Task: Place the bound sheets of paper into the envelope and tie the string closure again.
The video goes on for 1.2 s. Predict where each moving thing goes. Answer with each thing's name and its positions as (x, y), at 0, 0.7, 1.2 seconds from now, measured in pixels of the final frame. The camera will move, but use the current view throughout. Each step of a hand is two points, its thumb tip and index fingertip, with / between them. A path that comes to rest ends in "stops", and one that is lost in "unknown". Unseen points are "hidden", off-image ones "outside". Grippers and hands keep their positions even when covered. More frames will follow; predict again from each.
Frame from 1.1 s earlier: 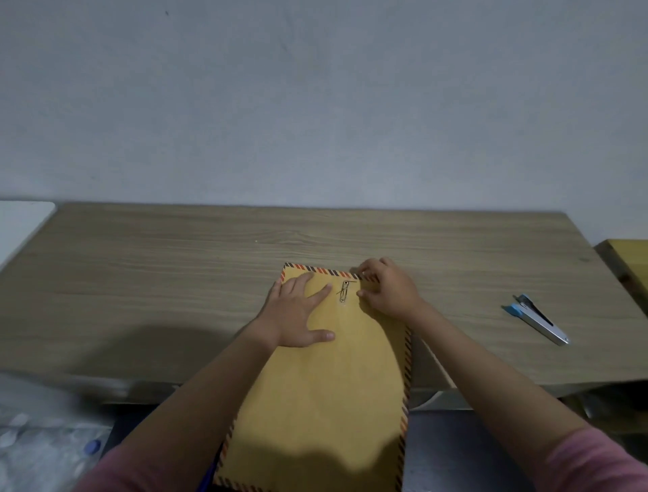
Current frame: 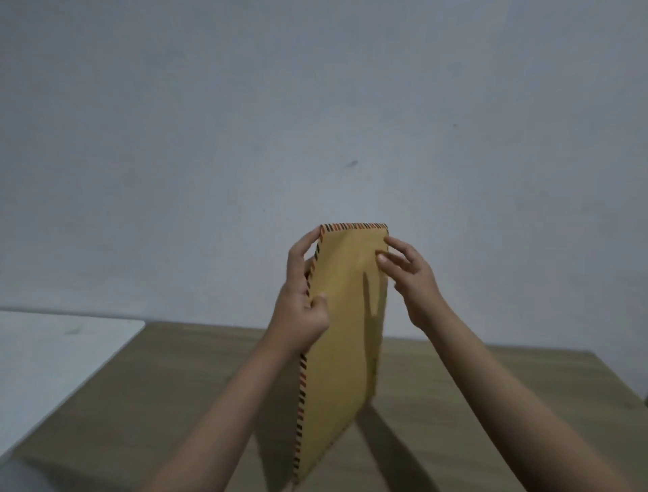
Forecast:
yellow envelope with striped border: (342, 335) (273, 396) (300, 411)
left hand: (328, 292)/(322, 232) (233, 386)/(224, 346) (264, 428)/(264, 384)
right hand: (378, 256)/(384, 239) (313, 359)/(329, 336) (316, 408)/(340, 383)

